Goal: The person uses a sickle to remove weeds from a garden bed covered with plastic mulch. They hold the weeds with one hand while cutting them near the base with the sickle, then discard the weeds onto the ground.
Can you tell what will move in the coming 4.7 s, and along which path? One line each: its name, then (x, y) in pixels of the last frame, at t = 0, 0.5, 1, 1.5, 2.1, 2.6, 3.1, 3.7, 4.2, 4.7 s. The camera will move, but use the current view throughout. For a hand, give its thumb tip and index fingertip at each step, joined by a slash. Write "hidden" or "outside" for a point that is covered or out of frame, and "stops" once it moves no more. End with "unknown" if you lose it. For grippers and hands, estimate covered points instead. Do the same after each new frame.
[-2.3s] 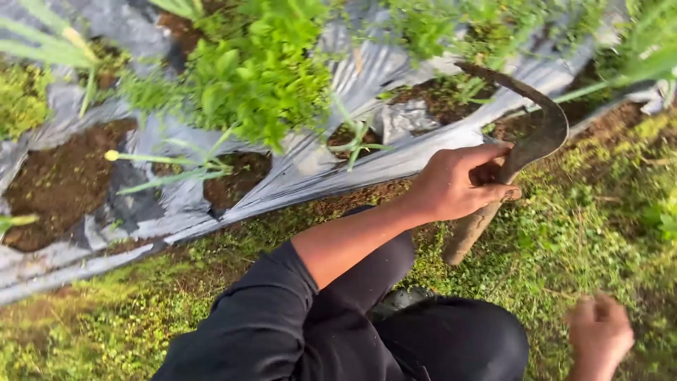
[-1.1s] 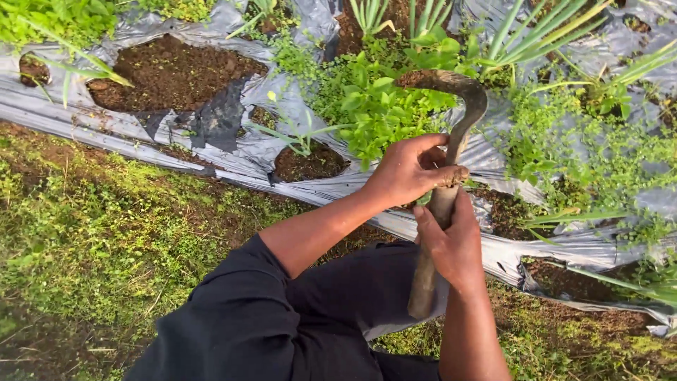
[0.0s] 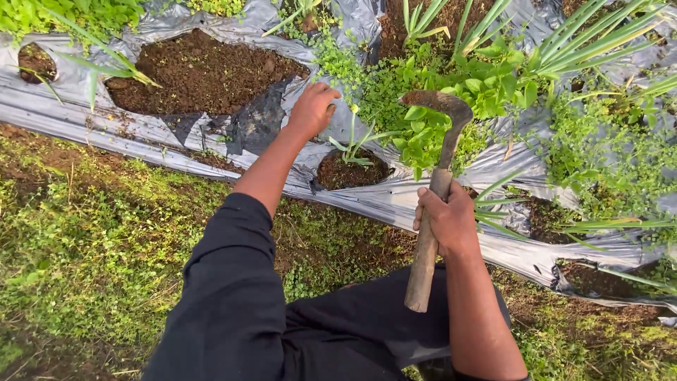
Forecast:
sickle with wooden handle: (441, 180) (432, 159) (421, 148) (416, 140) (415, 147) (416, 151) (414, 149) (417, 143) (400, 108) (377, 89)
clump of small-leaved weeds: (338, 64) (338, 64) (351, 62) (350, 63) (334, 59) (328, 56) (333, 60) (335, 52) (324, 52) (321, 54)
left hand: (333, 103)/(337, 94) (363, 79)/(345, 47) (353, 72)/(351, 71) (353, 79)/(350, 77) (340, 98)/(349, 92) (332, 100)/(332, 95) (340, 77)/(328, 63) (336, 67)/(337, 58) (328, 68)/(328, 67) (329, 70)/(329, 72)
right hand: (420, 187)/(426, 194) (413, 169)/(422, 175) (405, 158)/(411, 159) (401, 150)/(408, 149) (399, 154)/(405, 155) (398, 161)/(406, 161) (397, 158)/(404, 160) (400, 153)/(406, 155) (388, 111)/(392, 113) (367, 89)/(368, 99)

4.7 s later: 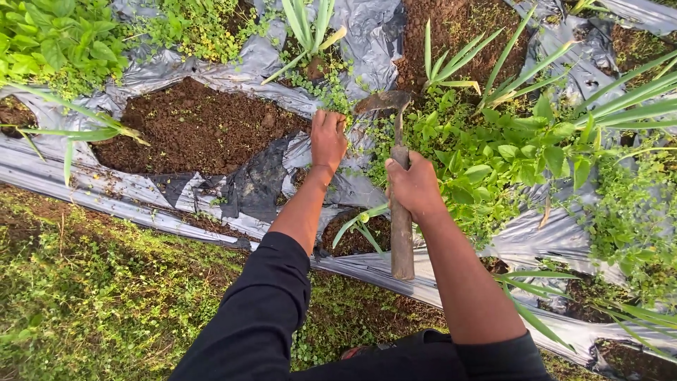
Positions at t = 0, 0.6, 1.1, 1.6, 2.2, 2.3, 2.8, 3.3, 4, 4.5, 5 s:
sickle with wooden handle: (400, 159) (402, 157) (394, 166) (390, 168) (396, 158) (385, 168) (399, 157) (405, 164) (418, 162) (397, 170) (400, 166)
left hand: (343, 118)/(342, 121) (343, 119)/(341, 124) (340, 119)/(339, 124) (337, 121)/(338, 124) (339, 121)/(337, 125) (336, 121)/(336, 125) (326, 120)/(331, 119) (351, 126)/(348, 117) (350, 121)/(347, 118) (342, 126)/(340, 121) (337, 125)/(340, 121)
right hand: (389, 160)/(389, 168) (391, 161)/(391, 162) (385, 171)/(386, 170) (381, 173)/(382, 171) (388, 165)/(388, 161) (379, 174)/(379, 170) (391, 163)/(389, 164) (394, 170)/(395, 173) (409, 167)/(410, 169) (388, 176)/(393, 176) (390, 172)/(392, 171)

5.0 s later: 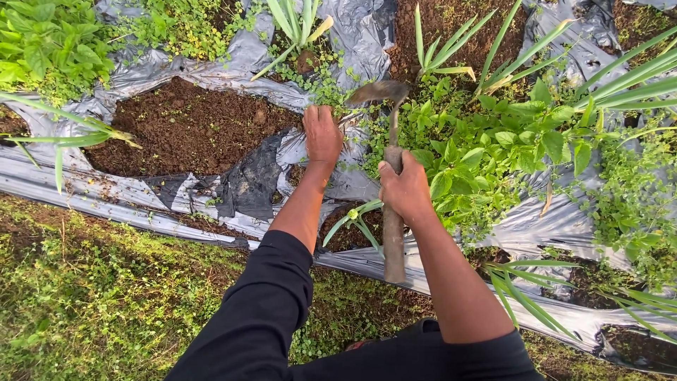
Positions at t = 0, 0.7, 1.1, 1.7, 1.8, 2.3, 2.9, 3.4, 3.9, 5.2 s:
sickle with wooden handle: (392, 158) (390, 157) (389, 157) (396, 145) (393, 139) (380, 136) (374, 138) (382, 149) (395, 145) (391, 155)
left hand: (330, 118)/(332, 114) (330, 118)/(330, 114) (321, 116)/(321, 112) (337, 107)/(321, 88) (332, 109)/(319, 93) (333, 113)/(315, 98) (333, 115)/(315, 91) (322, 108)/(321, 97) (334, 109)/(327, 106) (335, 113)/(330, 111)
right hand: (382, 164)/(384, 163) (380, 165)/(384, 163) (379, 167)/(383, 160) (386, 153)/(391, 151) (379, 146)/(385, 146) (370, 139)/(376, 140) (365, 141)/(366, 148) (376, 158)/(376, 157) (387, 155)/(389, 152) (381, 165)/(387, 158)

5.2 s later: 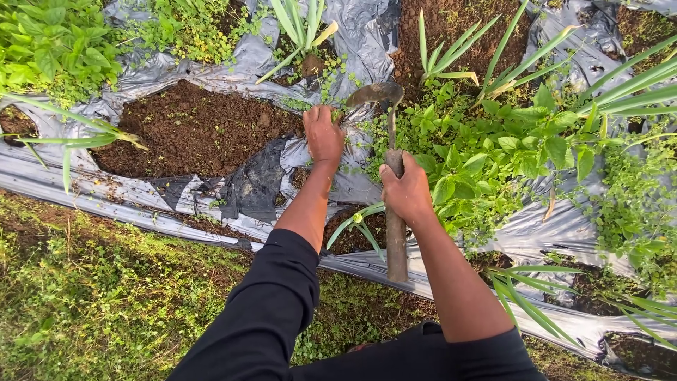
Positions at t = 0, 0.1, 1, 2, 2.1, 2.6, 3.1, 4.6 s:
sickle with wooden handle: (394, 160) (396, 157) (380, 166) (395, 158) (391, 158) (382, 156) stops
clump of small-leaved weeds: (330, 105) (330, 105) (322, 108) (322, 109) (322, 110) (319, 110) stops
left hand: (338, 116)/(333, 115) (336, 118)/(333, 116) (318, 127)/(321, 114) (331, 123)/(324, 116) (329, 122)/(324, 116) (320, 132)/(321, 118) (319, 134)/(321, 119) (320, 132)/(313, 119)
right hand: (384, 169)/(389, 162) (386, 164)/(391, 157) (370, 175)/(378, 164) (386, 168)/(390, 162) (382, 170)/(387, 165) (367, 170)/(385, 156) (373, 170)/(380, 157) (375, 170)/(382, 159)

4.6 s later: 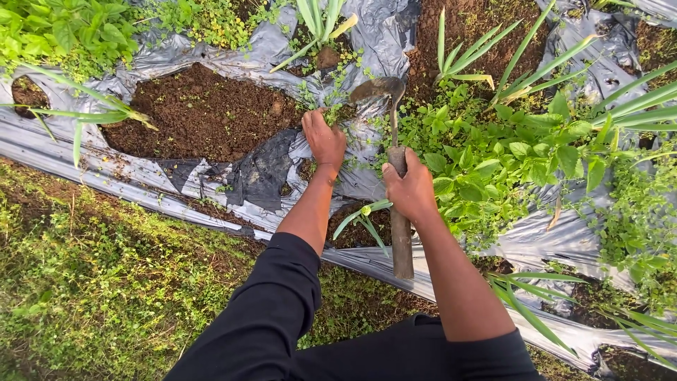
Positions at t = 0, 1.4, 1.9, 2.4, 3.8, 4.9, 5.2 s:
sickle with wooden handle: (397, 158) (465, 267) (389, 324) (318, 326) (433, 292) (451, 277) (450, 278)
clump of small-leaved weeds: (331, 108) (303, 116) (255, 235) hidden hidden hidden hidden
left hand: (332, 127)/(326, 113) (301, 120)/(293, 99) (261, 246)/(264, 227) (230, 345)/(231, 319) (335, 130)/(334, 122) (338, 109)/(336, 101) (344, 108)/(338, 104)
right hand: (386, 169)/(394, 158) (451, 274)/(445, 274) (382, 351)/(376, 309) (315, 344)/(309, 320) (418, 317)/(418, 278) (435, 297)/(432, 273) (434, 296)/(432, 271)

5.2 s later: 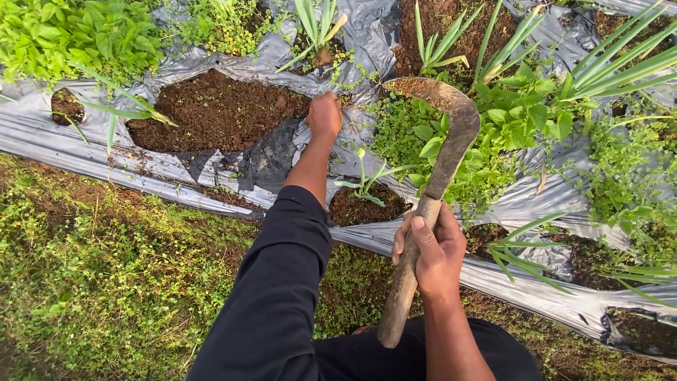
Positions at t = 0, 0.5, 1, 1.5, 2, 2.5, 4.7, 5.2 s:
sickle with wooden handle: (431, 203) (434, 198) (433, 201) (381, 220) (314, 247) (313, 254) (300, 262) (298, 264)
small weed sprig with roots: (342, 101) (333, 105) (333, 113) (281, 175) hidden hidden hidden hidden
left hand: (337, 102)/(332, 100) (330, 103)/(331, 102) (328, 113)/(331, 110) (273, 173)/(277, 170) (230, 313)/(237, 307) (252, 307)/(256, 300) (295, 253)/(298, 245) (292, 253)/(294, 247)
right hand: (418, 219)/(415, 202) (421, 216)/(422, 192) (421, 215)/(421, 196) (372, 239)/(371, 212) (311, 264)/(302, 243) (308, 270)/(301, 250) unknown

